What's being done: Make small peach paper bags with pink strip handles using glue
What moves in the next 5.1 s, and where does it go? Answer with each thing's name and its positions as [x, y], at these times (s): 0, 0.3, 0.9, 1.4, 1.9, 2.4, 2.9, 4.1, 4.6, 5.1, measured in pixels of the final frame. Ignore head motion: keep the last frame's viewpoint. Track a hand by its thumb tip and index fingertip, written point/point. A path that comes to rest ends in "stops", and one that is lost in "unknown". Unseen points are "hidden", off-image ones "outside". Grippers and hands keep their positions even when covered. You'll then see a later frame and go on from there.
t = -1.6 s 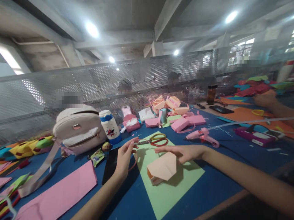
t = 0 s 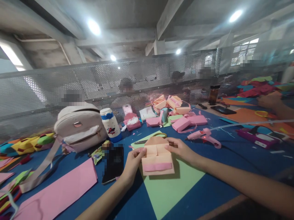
peach paper bag: [157, 158] [150, 161] [157, 167] [162, 177] [162, 167] [162, 166] [160, 166] [158, 164] stops
straight pink paper strip: [166, 159] [174, 161] [180, 169] [188, 185] [184, 192] [183, 193] [184, 191] hidden hidden hidden
left hand: [148, 147]/[149, 156] [146, 146]/[146, 152] [151, 150]/[151, 154] [156, 159]/[151, 154] [153, 151]/[156, 144] [168, 184]/[173, 179] [172, 177]/[175, 175] [169, 174]/[168, 170] stops
right hand: [163, 147]/[161, 146] [162, 154]/[160, 148] [161, 157]/[161, 159] [162, 161]/[166, 164] [167, 157]/[158, 149] [163, 152]/[158, 148] [158, 150]/[157, 152] [158, 152]/[158, 154] [160, 154]/[159, 158] [161, 158]/[163, 162]

